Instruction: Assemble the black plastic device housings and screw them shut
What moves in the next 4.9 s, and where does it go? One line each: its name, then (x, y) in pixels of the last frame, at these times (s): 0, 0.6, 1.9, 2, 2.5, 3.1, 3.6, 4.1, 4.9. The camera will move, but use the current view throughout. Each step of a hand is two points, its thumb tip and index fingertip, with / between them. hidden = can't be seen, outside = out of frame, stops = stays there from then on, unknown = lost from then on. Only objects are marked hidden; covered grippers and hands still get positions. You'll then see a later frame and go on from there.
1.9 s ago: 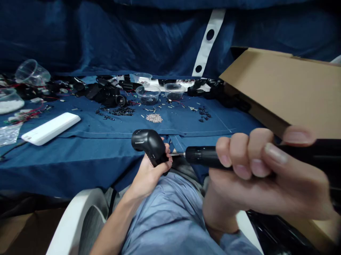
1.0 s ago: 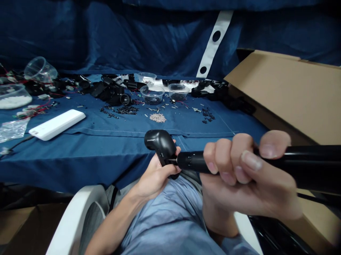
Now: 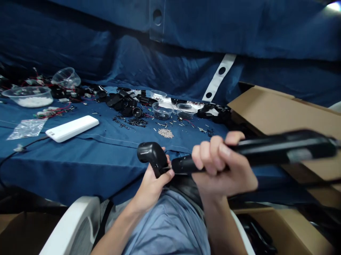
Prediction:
assembled black plastic housing: (154, 157) (143, 159) (132, 157) (133, 157) (133, 157) (135, 159) (133, 161) (132, 163) hidden
black corded electric screwdriver: (250, 153) (178, 102) (219, 120) (219, 121) (224, 123) (227, 134) (246, 147) (246, 150) (250, 157)
left hand: (174, 167)/(165, 150) (159, 161)/(157, 150) (153, 152)/(146, 147) (154, 152)/(148, 146) (154, 153)/(147, 148) (155, 152)/(146, 149) (166, 173)/(148, 148) (169, 174)/(151, 152) unknown
right hand: (218, 145)/(230, 141) (169, 100)/(173, 99) (205, 114)/(212, 111) (206, 114)/(212, 111) (207, 116)/(215, 114) (209, 126)/(216, 122) (223, 142)/(234, 138) (213, 145)/(226, 143) (256, 146)/(253, 150)

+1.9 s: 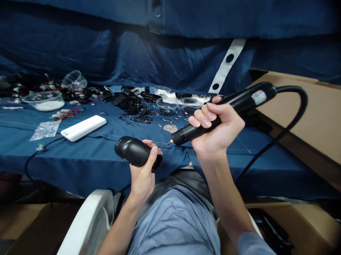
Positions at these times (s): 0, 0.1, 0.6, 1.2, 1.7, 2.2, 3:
black corded electric screwdriver: (224, 112) (224, 113) (230, 114) (233, 126) (254, 138) (253, 142) (259, 150)
left hand: (157, 148)/(150, 143) (158, 148)/(152, 142) (159, 149)/(152, 144) (160, 148)/(151, 145) (171, 168)/(152, 144) (174, 168)/(155, 147) unknown
right hand: (209, 106)/(216, 103) (209, 106)/(216, 103) (210, 108)/(219, 105) (213, 118)/(220, 115) (228, 134)/(241, 129) (217, 138)/(232, 135) (266, 137)/(264, 142)

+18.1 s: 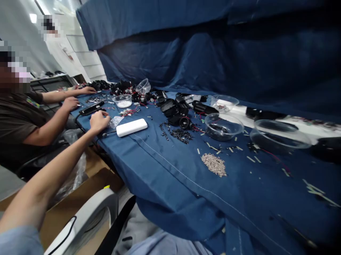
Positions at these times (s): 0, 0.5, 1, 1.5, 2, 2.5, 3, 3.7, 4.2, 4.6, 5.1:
black housing half with motor and red wires: hidden hidden (149, 127) (167, 136) (175, 133) (173, 138) (172, 143) (171, 129) (165, 134) stops
black housing half with ribbed battery compartment: hidden hidden (201, 195) (189, 167) (192, 169) stops

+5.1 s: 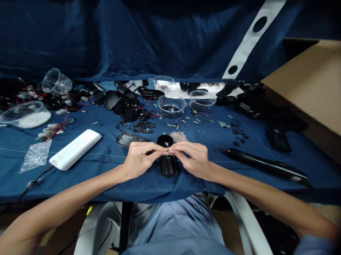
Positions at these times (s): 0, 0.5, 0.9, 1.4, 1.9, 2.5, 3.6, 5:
left hand: (166, 151)/(169, 152) (166, 150)/(169, 152) (165, 149)/(168, 149) (164, 149)/(168, 149) (159, 142)/(161, 140) (163, 145)/(163, 145) (171, 143)/(169, 141) (164, 141)/(166, 139)
right hand: (174, 150)/(169, 152) (173, 149)/(169, 148) (174, 149)/(172, 148) (173, 148)/(171, 149) (190, 109)/(192, 97) (167, 146)/(163, 142) (173, 146)/(173, 141) (174, 146)/(174, 148)

